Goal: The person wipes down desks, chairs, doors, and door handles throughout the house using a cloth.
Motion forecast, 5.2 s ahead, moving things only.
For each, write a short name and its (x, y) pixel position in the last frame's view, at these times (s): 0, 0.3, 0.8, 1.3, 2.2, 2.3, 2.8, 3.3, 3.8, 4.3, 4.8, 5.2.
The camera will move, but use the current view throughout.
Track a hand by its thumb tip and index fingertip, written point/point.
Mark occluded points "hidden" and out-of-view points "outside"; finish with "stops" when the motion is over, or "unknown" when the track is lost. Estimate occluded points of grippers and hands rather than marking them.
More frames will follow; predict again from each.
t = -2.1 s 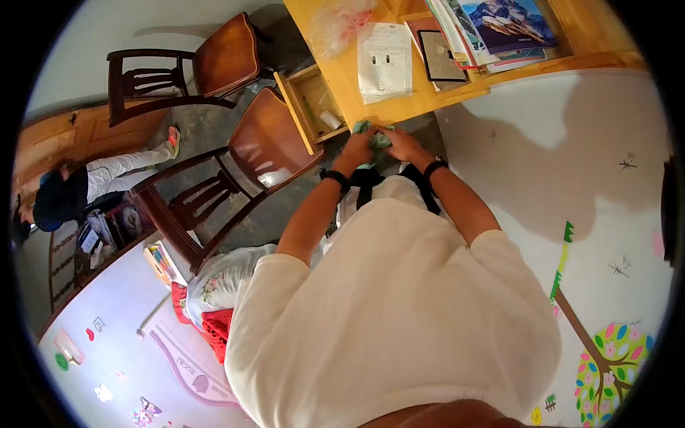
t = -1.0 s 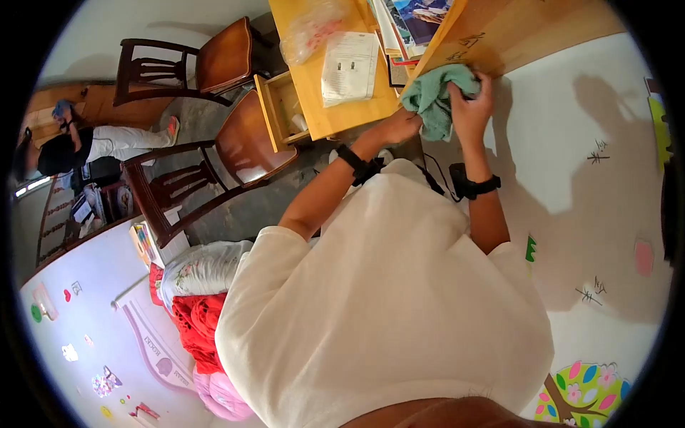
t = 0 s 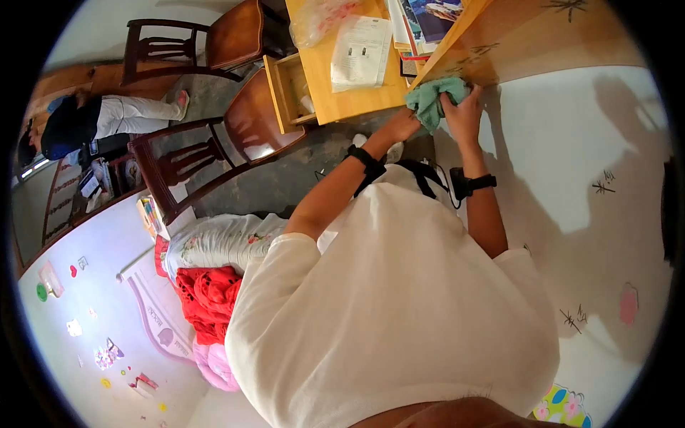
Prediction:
green cleaning cloth: (432, 100) (466, 105) (493, 81) (461, 89) (486, 70) (474, 69) (474, 68) (446, 103) (435, 78) (457, 96) (461, 110) (475, 88)
left hand: (424, 117)/(431, 107) (436, 116)/(450, 97) (377, 108)/(378, 89) (366, 115)/(362, 88) (361, 122)/(363, 101) (362, 123)/(365, 102) (356, 126)/(363, 107) (362, 119)/(367, 107) (374, 111)/(383, 101) (423, 103)/(434, 84) (441, 126)/(447, 98) (457, 116)/(452, 98)
right hand: (442, 95)/(468, 83) (466, 104)/(468, 96) (491, 81)/(539, 79) (450, 94)/(490, 80) (474, 57)/(550, 73) (456, 60)/(506, 58) (470, 59)/(526, 62) (442, 105)/(475, 94) (430, 83)/(466, 64) (438, 103)/(475, 71) (467, 120)/(480, 93) (492, 89)/(504, 79)

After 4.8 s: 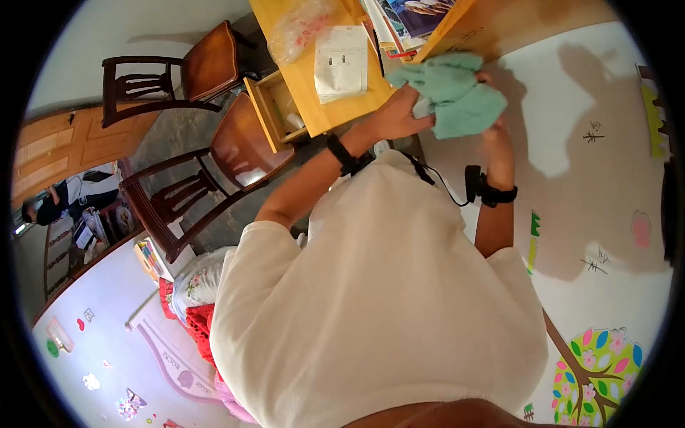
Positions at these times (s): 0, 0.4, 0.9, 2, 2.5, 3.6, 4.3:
green cleaning cloth: (455, 94) (461, 74) (494, 52) (395, 123) (331, 132) (345, 126) (302, 126)
left hand: (438, 113)/(439, 86) (449, 102)/(441, 87) (485, 81)/(469, 68) (396, 147)/(395, 129) (327, 148)/(321, 135) (345, 151)/(344, 132) (301, 143)/(300, 135)
right hand: (462, 102)/(469, 76) (476, 72)/(484, 61) (509, 64)/(525, 44) (403, 129)/(395, 115) (345, 141)/(335, 125) (370, 147)/(355, 120) (326, 139)/(307, 119)

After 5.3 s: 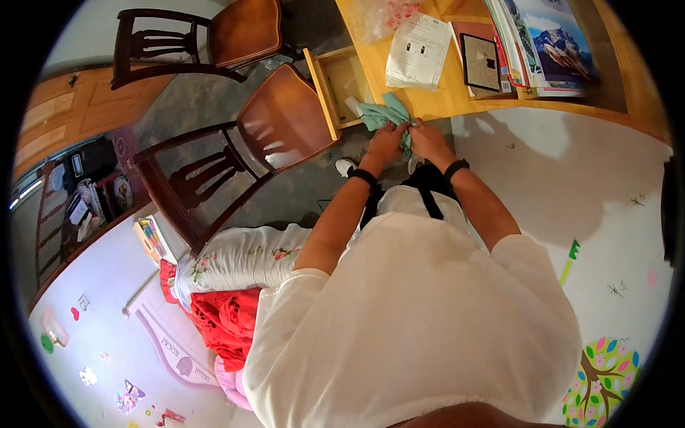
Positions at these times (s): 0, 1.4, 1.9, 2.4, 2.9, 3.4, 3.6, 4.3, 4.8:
green cleaning cloth: (387, 116) (383, 108) (386, 115) (385, 113) (349, 158) (294, 163) (283, 148) (314, 106) (299, 58)
left hand: (400, 150)/(407, 123) (404, 137)/(401, 111) (408, 141)/(402, 121) (402, 140)/(397, 117) (348, 172)/(344, 158) (291, 156)/(295, 148) (273, 144)/(281, 142) (327, 104)/(309, 96) (313, 66)/(302, 45)
right hand: (415, 140)/(415, 135) (414, 133)/(417, 126) (415, 138)/(418, 130) (408, 138)/(409, 129) (365, 168)/(363, 150) (306, 174)/(302, 138) (317, 136)/(323, 107) (325, 139)/(332, 125) (326, 133)/(331, 117)

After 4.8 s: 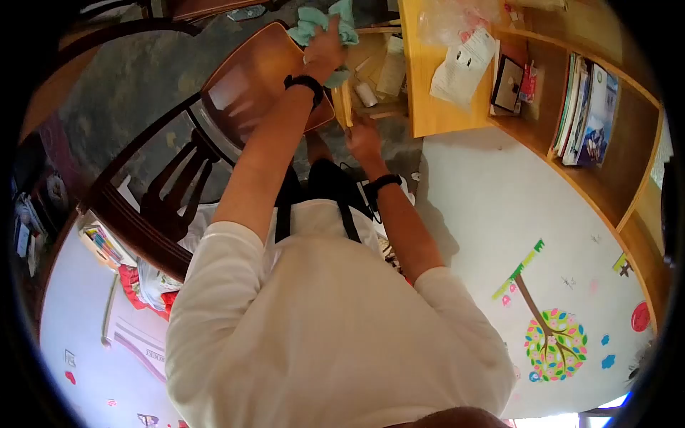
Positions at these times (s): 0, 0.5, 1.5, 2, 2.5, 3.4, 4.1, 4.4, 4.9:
green cleaning cloth: (326, 30) (337, 95) (328, 104) (326, 132) (320, 82) (327, 73) (328, 118) (332, 67) (333, 105)
left hand: (343, 45)/(338, 14) (345, 121)/(343, 90) (344, 117)/(338, 84) (331, 143)/(337, 116) (342, 88)/(329, 64) (348, 51)/(317, 51) (320, 99)/(323, 106) (337, 68)/(334, 68) (331, 109)/(323, 97)
right hand: (348, 130)/(354, 111) (346, 145)/(348, 139) (337, 155)/(346, 150) (339, 154)/(343, 151) (337, 134)/(343, 139) (335, 135)/(340, 143) (345, 126)/(340, 138) (341, 94)/(348, 76) (350, 124)/(350, 103)

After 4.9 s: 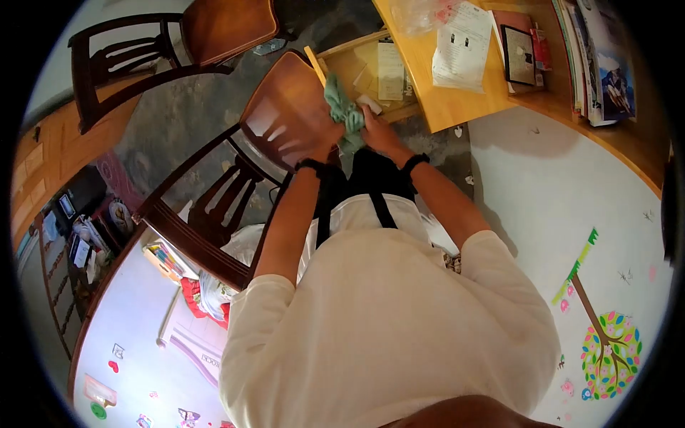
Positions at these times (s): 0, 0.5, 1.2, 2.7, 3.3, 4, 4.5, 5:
green cleaning cloth: (346, 116) (345, 137) (195, 278) (184, 234) (197, 257) (226, 254) (324, 120) (323, 77)
left hand: (344, 120)/(338, 110) (340, 151)/(339, 133) (199, 300)/(177, 288) (181, 242)/(185, 231) (201, 268)/(204, 250) (210, 267)/(210, 257) (321, 127)/(311, 108) (331, 92)/(329, 71)
right hand: (364, 130)/(360, 111) (359, 157)/(345, 135) (250, 293)/(242, 284) (198, 263)/(191, 261) (216, 283)/(207, 279) (272, 242)/(249, 241) (377, 150)/(362, 139) (341, 138)/(337, 125)

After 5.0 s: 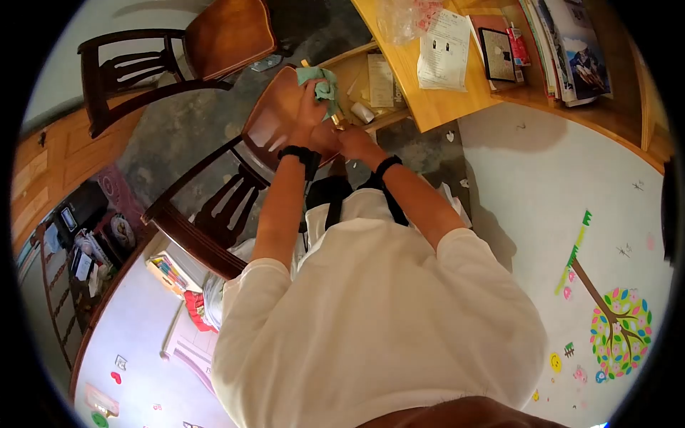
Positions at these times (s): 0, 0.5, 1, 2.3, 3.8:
green cleaning cloth: (320, 86) (330, 109) (320, 75) (306, 66) (359, 176)
left hand: (327, 99)/(325, 80) (341, 144)/(337, 125) (332, 83)/(314, 59) (307, 82)/(310, 59) (364, 181)/(353, 180)
right hand: (338, 142)/(334, 129) (351, 158)/(350, 150) (349, 158)/(345, 144) (349, 156)/(341, 147) (370, 204)/(368, 176)

